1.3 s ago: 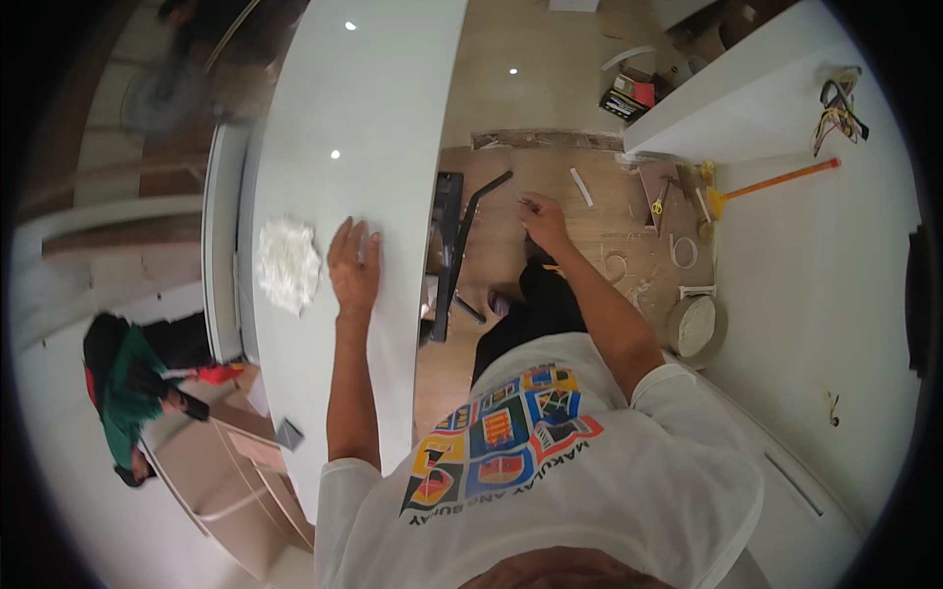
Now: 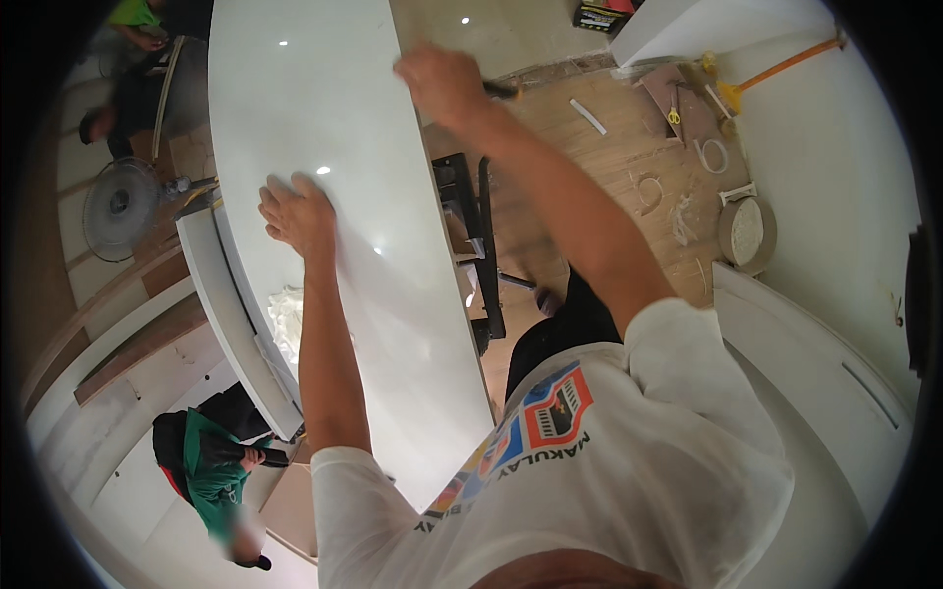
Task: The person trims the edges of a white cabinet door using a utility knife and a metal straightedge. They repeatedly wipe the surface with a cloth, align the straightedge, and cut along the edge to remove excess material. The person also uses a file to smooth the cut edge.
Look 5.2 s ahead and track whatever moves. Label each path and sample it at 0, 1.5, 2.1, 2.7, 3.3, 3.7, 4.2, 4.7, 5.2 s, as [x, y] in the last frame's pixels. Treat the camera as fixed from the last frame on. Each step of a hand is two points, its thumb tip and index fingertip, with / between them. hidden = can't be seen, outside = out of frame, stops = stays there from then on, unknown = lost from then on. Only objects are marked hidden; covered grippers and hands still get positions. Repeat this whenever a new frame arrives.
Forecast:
black and yellow utility knife: [474, 84] [497, 264] [465, 144] [435, 49] [464, 158] [485, 241] [505, 335] hidden hidden
left hand: [297, 176]/[271, 180] [284, 176]/[256, 178] [286, 208]/[261, 211] [284, 200]/[261, 200] [291, 210]/[267, 211] [290, 199]/[265, 198] [408, 335]/[368, 317] [416, 351]/[372, 334] [402, 344]/[363, 327]
right hand: [406, 80]/[409, 80] [444, 258]/[437, 248] [374, 5]/[375, 5] [374, 13]/[376, 15] outside [377, 19]/[383, 19] [463, 339]/[459, 335] [420, 152]/[423, 145] [468, 375]/[466, 373]

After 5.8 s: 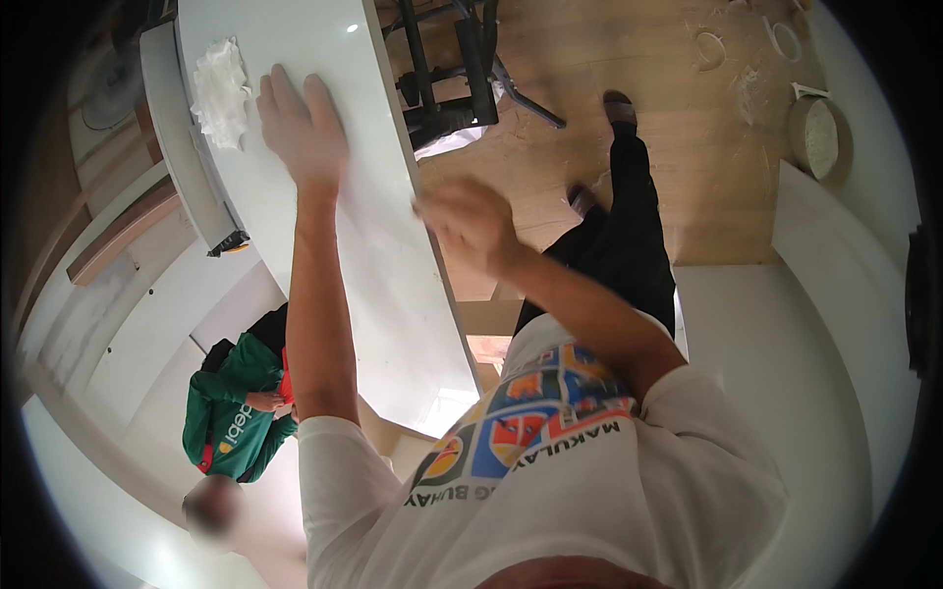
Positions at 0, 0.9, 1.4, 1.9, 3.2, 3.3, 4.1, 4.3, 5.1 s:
black and yellow utility knife: hidden hidden [500, 211] hidden hidden hidden [624, 275] [646, 232] outside
left hand: [313, 84]/[277, 75] [339, 97]/[294, 84] [326, 87]/[287, 78] [326, 96]/[287, 85] [323, 88]/[286, 78] [322, 82]/[287, 73] [370, 37]/[338, 1] outside [257, 5]/[237, 10]
right hand: [427, 220]/[419, 209] outside [435, 223]/[420, 210] outside [369, 6]/outside [384, 60]/[374, 45] [605, 260]/[604, 263] [631, 207]/[623, 220] outside

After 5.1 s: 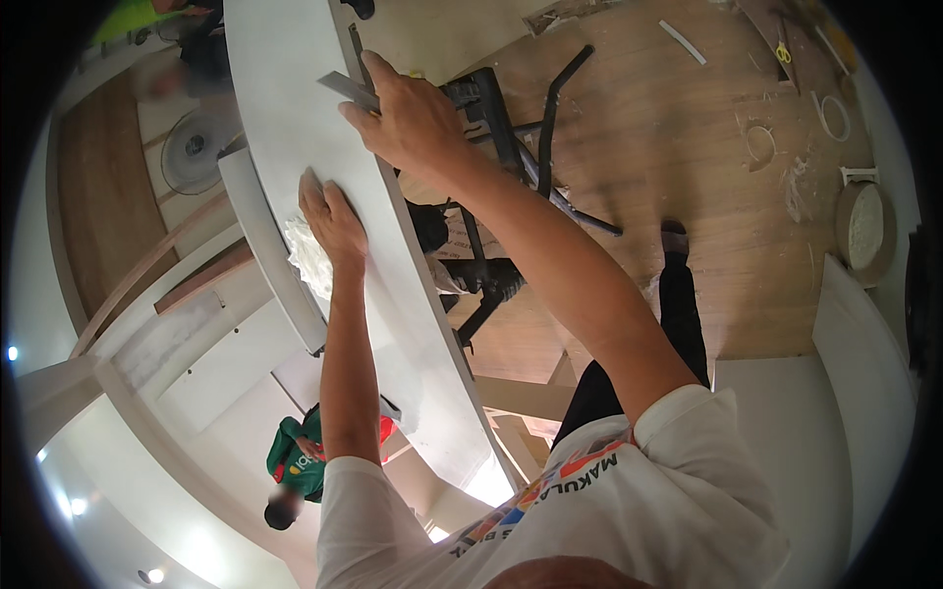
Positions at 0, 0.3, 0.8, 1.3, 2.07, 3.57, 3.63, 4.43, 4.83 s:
black and yellow utility knife: [377, 103] [354, 107] [339, 54] outside outside outside outside outside outside
left hand: [326, 183]/[307, 171] [326, 191]/[310, 177] [332, 194]/[313, 180] [349, 193]/[324, 178] [362, 189]/[334, 175] [315, 118]/[295, 125] [315, 118]/[296, 125] [329, 117]/[308, 124] [350, 116]/[323, 123]
right hand: [353, 118]/[380, 68] [346, 118]/[360, 74] [333, 70]/[348, 38] [325, 14]/outside outside outside outside outside outside

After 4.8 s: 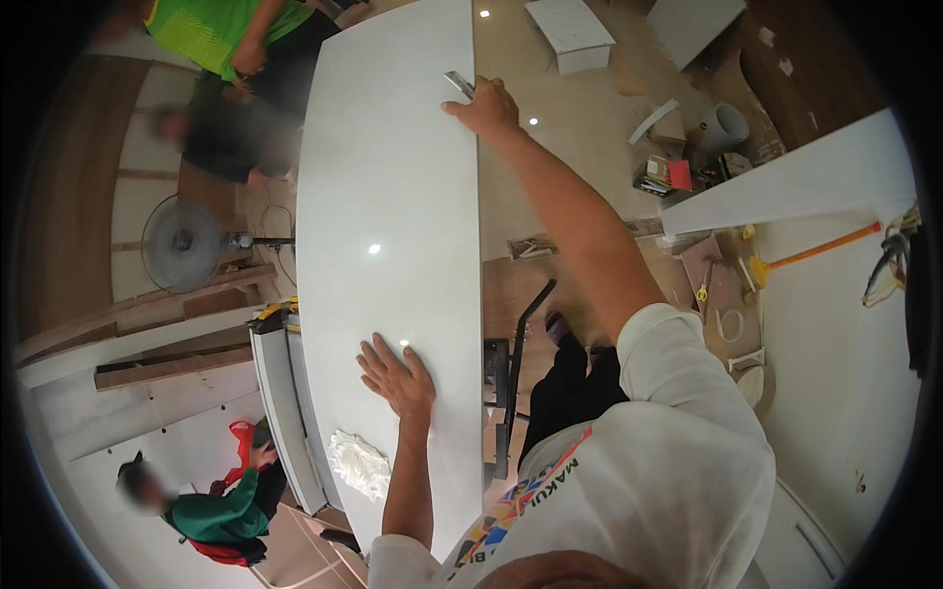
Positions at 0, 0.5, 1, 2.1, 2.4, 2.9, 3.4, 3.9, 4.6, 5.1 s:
black and yellow utility knife: [471, 93] [480, 90] [477, 89] [468, 104] [469, 109] [469, 114] [466, 117] [474, 99] [470, 102] [472, 109]
left hand: [408, 351]/[374, 338] [386, 228]/[349, 230] [365, 229]/[332, 234] [353, 235]/[323, 241] stops
right hand: [443, 112]/[475, 90] [454, 98]/[475, 83] [447, 74]/[465, 75] [462, 60]/[454, 69] [460, 61]/[454, 74] [461, 63]/[461, 80] [460, 68]/[455, 86] [461, 55]/[458, 71] [460, 57]/[453, 73] [464, 61]/[463, 77]

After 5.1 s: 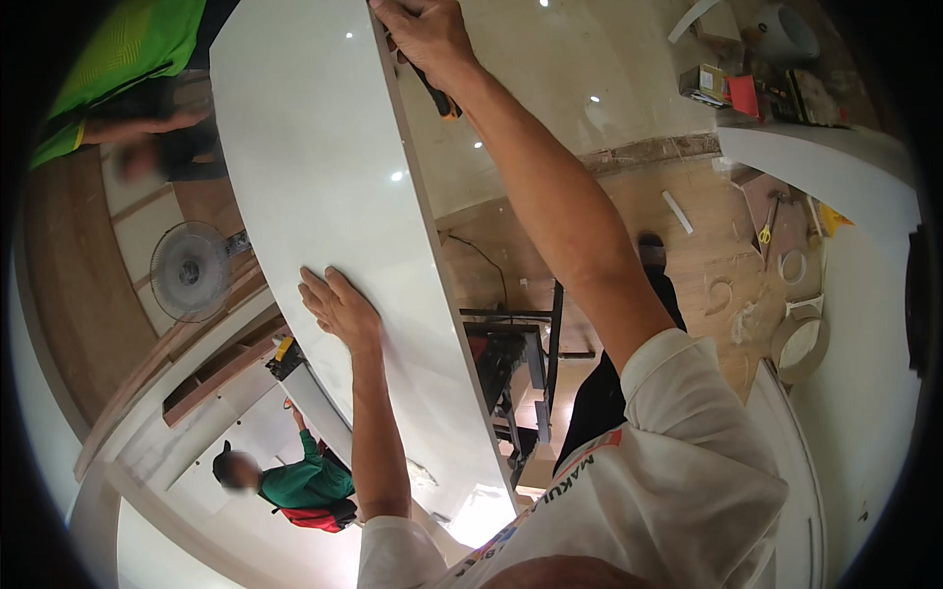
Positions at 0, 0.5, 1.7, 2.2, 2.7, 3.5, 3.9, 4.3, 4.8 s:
black and yellow utility knife: [418, 65] [414, 75] [414, 77] [410, 93] [414, 118] [429, 169] [434, 185] [435, 192] [439, 208]
right hand: [379, 2]/[386, 25] [372, 16]/[371, 36] [367, 14]/[377, 40] [367, 36]/[378, 64] [376, 79]/[378, 92] [390, 130]/[390, 136] [394, 143]/[396, 156] [397, 148]/[397, 162] [404, 173]/[403, 175]

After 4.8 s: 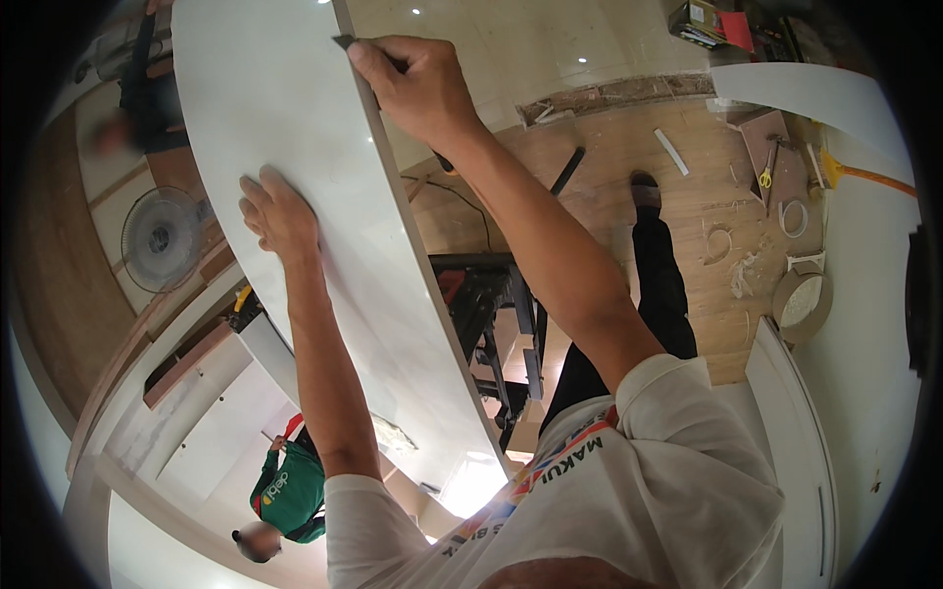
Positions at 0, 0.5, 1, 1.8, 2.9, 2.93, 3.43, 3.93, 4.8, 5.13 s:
black and yellow utility knife: [395, 97] [420, 61] [402, 57] [690, 255] [684, 212] [687, 213] [692, 264] [675, 343] [629, 418] [566, 451]
left hand: [265, 170]/[243, 182] [269, 161]/[247, 175] [288, 167]/[262, 181] [481, 169]/[427, 130] [528, 392]/[505, 382] [527, 394]/[504, 384] [531, 420]/[514, 415] [530, 446]/[516, 441] [523, 478]/[512, 475] [513, 496]/[501, 494]
right hand: [353, 56]/[355, 66] [356, 26]/[372, 21] [351, 51]/[367, 24] [676, 243]/[678, 252] [642, 198]/[654, 209] [646, 199]/[657, 209] [660, 249]/[658, 239] [654, 335]/[654, 329] [616, 416]/[618, 406] [551, 451]/[550, 441]

